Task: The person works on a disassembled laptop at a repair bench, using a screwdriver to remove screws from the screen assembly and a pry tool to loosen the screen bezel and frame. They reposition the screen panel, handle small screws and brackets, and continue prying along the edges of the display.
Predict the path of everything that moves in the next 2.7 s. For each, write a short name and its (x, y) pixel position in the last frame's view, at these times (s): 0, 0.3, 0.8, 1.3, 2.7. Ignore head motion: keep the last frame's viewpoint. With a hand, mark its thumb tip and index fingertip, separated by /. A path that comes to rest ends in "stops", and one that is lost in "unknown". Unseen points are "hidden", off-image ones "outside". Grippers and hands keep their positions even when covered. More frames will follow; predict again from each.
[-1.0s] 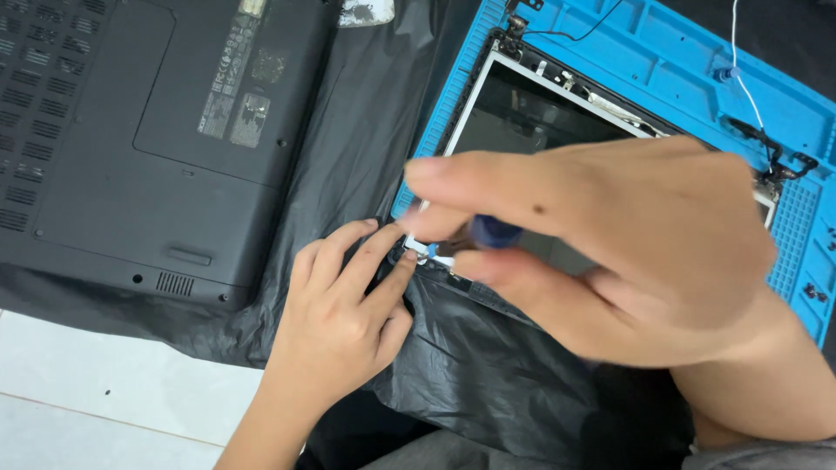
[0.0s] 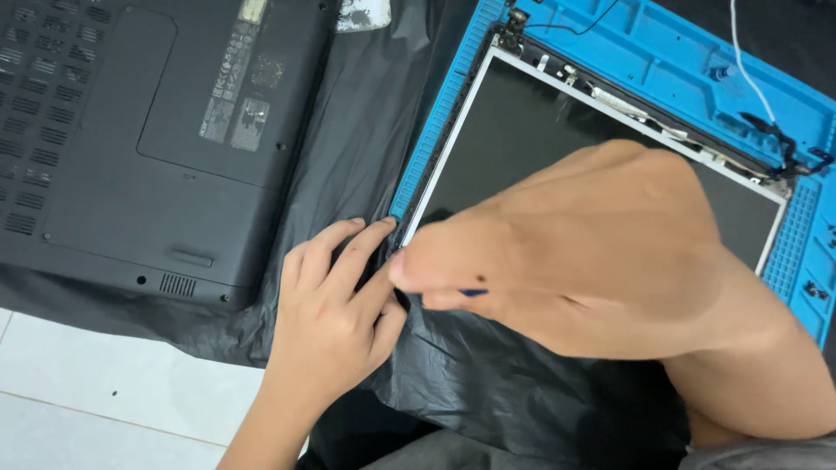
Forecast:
black precision screwdriver with blue tape: (470, 292) (469, 233) (485, 274) (768, 297) outside
left hand: (388, 292)/(396, 258) (392, 289)/(397, 247) (406, 291)/(401, 246) (405, 302)/(401, 251) (544, 396)/(545, 365)
right hand: (425, 291)/(419, 260) (474, 241)/(434, 197) (441, 285)/(434, 258) outside outside

